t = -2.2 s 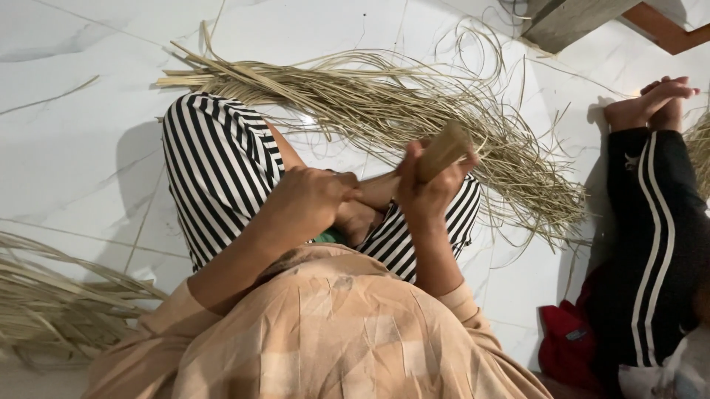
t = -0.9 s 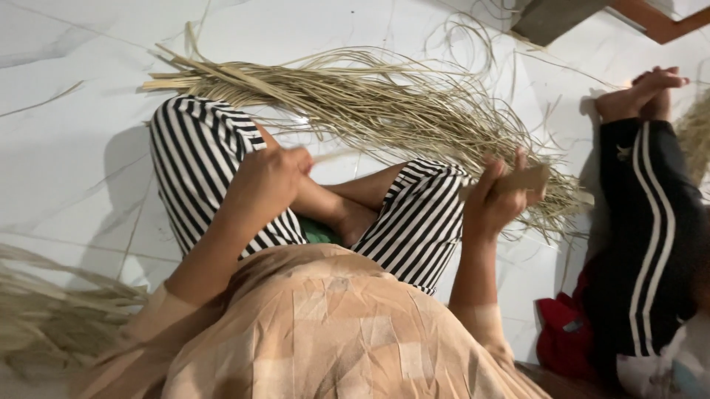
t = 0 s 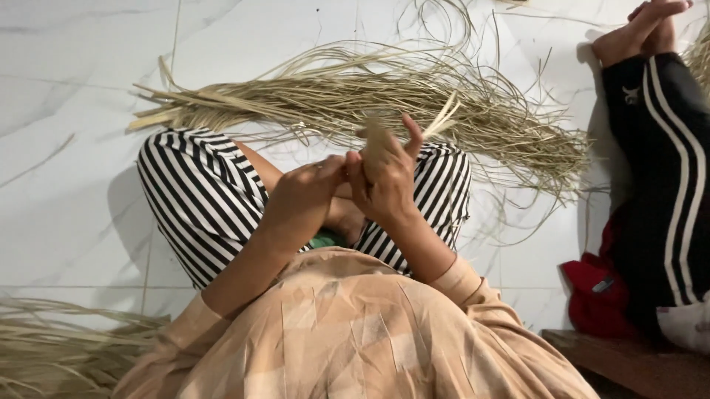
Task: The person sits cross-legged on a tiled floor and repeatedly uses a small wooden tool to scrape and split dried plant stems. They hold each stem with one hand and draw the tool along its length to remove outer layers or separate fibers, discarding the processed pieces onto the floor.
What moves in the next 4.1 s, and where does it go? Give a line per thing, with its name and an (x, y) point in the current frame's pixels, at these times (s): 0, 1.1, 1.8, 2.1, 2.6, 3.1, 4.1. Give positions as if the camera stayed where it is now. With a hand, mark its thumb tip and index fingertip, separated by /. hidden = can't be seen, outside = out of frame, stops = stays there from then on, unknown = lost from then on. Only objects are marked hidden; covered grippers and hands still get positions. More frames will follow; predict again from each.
flat wooden scraping tool: (377, 142) (313, 175) (362, 182) (398, 151) (330, 212) (467, 94) (295, 187)
thin dried plant strip: (353, 158) (337, 182) (348, 175) (341, 200) (343, 191) (350, 189) (343, 179)
left hand: (337, 184)/(340, 168) (323, 204)/(312, 210) (318, 219)/(305, 233) (319, 228)/(310, 244) (312, 224)/(308, 231) (291, 244)/(273, 261) (313, 220)/(317, 212)
right hand: (351, 152)/(354, 172) (320, 190)/(329, 187) (363, 157)/(364, 169) (382, 144)/(379, 154) (333, 172)/(333, 172) (454, 101)/(431, 123) (315, 192)/(326, 197)

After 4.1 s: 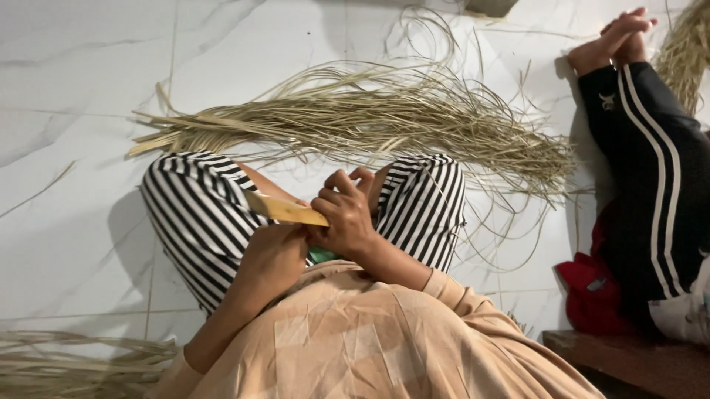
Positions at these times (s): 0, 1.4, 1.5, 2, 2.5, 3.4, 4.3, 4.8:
flat wooden scraping tool: (287, 211) (431, 108) (451, 84) (338, 187) (380, 140) (357, 177) (347, 217) (353, 173)
thin dried plant strip: (333, 199) (352, 200) (320, 212) (330, 215) (337, 213) (335, 219) stops
left hand: (306, 241)/(310, 233) (301, 254)/(297, 268) (293, 245)/(287, 263) (312, 237)/(306, 243) (321, 239)/(310, 253) (317, 241)/(313, 250) (319, 234)/(309, 240) (326, 237)/(318, 243)
right hand: (307, 215)/(318, 218) (410, 115)/(410, 136) (417, 109)/(413, 133) (323, 200)/(333, 211) (351, 152)/(363, 163) (337, 181)/(342, 192) (337, 188)/(341, 204) (340, 182)/(340, 179)

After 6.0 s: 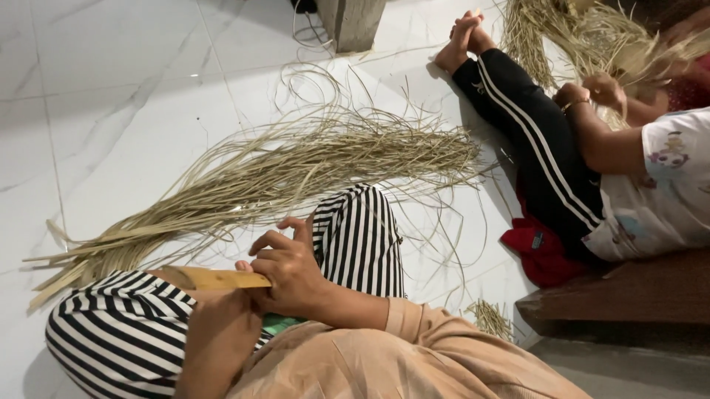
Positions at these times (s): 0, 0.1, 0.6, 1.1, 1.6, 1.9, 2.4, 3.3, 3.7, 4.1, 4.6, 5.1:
flat wooden scraping tool: (220, 278) (235, 275) (329, 148) (248, 327) (329, 160) (345, 153) (309, 199) (308, 243) (291, 262) (371, 139) (251, 331) (328, 202)
thin dried plant strip: hidden hidden (287, 265) (294, 178) (288, 261) (261, 251) (272, 275) (255, 260) (270, 279) (280, 275) (291, 186) (271, 287)
left hand: (250, 306)/(245, 298) (259, 304)/(255, 279) (259, 326)/(261, 339) (272, 297)/(255, 282) (264, 312)/(249, 342) (248, 299)/(233, 328) (260, 309)/(251, 331) (240, 317)/(245, 304) (261, 308)/(252, 326) (245, 331)/(238, 360) (241, 317)/(229, 330) (255, 321)/(251, 343)
right hand: (241, 263)/(252, 276) (244, 260)/(257, 272) (321, 167)/(322, 170) (242, 260)/(252, 276) (310, 170)/(315, 180) (297, 183)/(306, 207) (282, 210)/(292, 204) (315, 207)/(310, 214) (265, 248)/(263, 244) (322, 160)/(340, 159) (225, 275)/(246, 287) (289, 198)/(308, 187)

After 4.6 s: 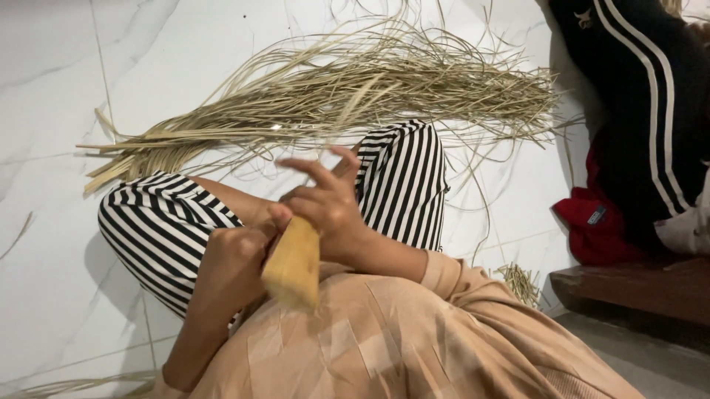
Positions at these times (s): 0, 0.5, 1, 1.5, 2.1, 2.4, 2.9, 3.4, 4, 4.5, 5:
flat wooden scraping tool: (294, 262) (392, 134) (462, 39) (317, 247) (500, 27) (483, 22) (340, 224) (488, 12) (429, 71) (296, 174) (329, 78)
thin dried plant strip: (353, 107) (317, 218) (335, 198) (383, 111) (354, 188) (301, 203) (324, 209) (321, 187) (316, 161) (307, 184) (319, 183)
left hand: (281, 242)/(268, 252) (296, 250)/(290, 270) (270, 272)/(274, 288) (302, 241)/(286, 254) (279, 274)/(283, 290) (275, 259)/(270, 271) (305, 251)/(301, 257) (251, 257)/(249, 264) (257, 178)/(253, 180) (303, 205)/(295, 188) (314, 216)/(308, 221)
right hand: (272, 200)/(292, 215) (347, 123)/(373, 113) (442, 54)/(427, 83) (299, 191)/(308, 209) (486, 24)/(476, 49) (457, 43)/(460, 52) (313, 206)/(310, 207) (461, 56)/(445, 79) (392, 140)/(403, 181) (300, 180)/(308, 184) (334, 120)/(344, 139)

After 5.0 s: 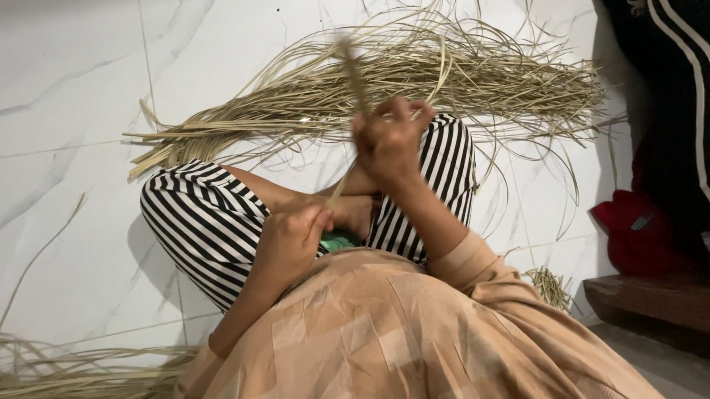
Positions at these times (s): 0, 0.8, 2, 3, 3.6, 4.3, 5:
flat wooden scraping tool: (355, 78) (336, 164) (310, 190) (327, 169) (462, 41) (439, 47) (311, 218)
thin dried plant strip: (342, 183) (333, 206) (367, 148) (388, 131) (330, 178) (349, 191) (378, 155)
left hand: (336, 215)/(330, 220) (314, 235)/(310, 250) (321, 225)/(309, 230) (335, 219)/(328, 225) (280, 238)/(269, 264) (308, 239)/(303, 260) (308, 230)/(302, 240)
right hand: (358, 120)/(368, 139) (337, 171)/(344, 177) (312, 201)/(322, 207) (321, 184)/(323, 184) (427, 79)/(428, 103) (413, 75)/(422, 86) (319, 190)/(332, 196)

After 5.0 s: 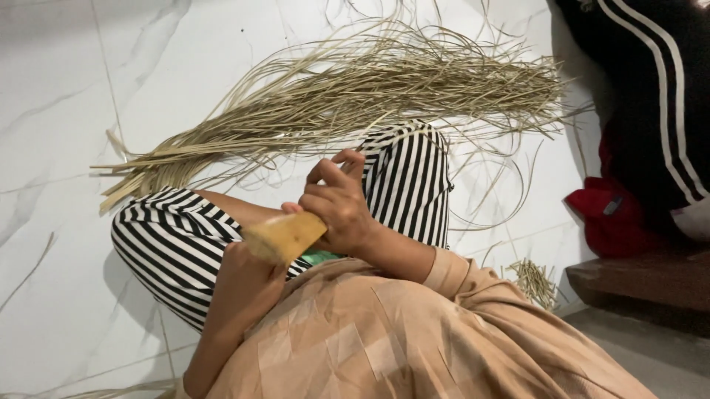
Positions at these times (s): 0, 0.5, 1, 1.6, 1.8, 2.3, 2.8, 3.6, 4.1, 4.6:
flat wooden scraping tool: (286, 236) (447, 66) (291, 207) (473, 30) (371, 141) (363, 135) (333, 180) (508, 37) (279, 215) (467, 51)
thin dried plant strip: (349, 166) (333, 205) (364, 162) (331, 210) (312, 201) (315, 228) (310, 211) (351, 208) (336, 208) (319, 207)
left hand: (287, 247)/(281, 257) (269, 273)/(273, 294) (300, 239)/(300, 239) (249, 282)/(252, 297) (282, 247)/(277, 253) (282, 264)/(281, 277) (290, 232)/(291, 226) (237, 289)/(237, 313) (283, 235)/(279, 236) (270, 250)/(274, 278)
right hand: (291, 208)/(306, 212) (410, 92)/(411, 96) (299, 203)/(302, 206) (449, 70)/(440, 92) (363, 155)/(361, 167) (358, 143)/(360, 166) (327, 173)/(329, 178) (487, 61)/(473, 93) (282, 212)/(299, 206) (416, 70)/(422, 79)

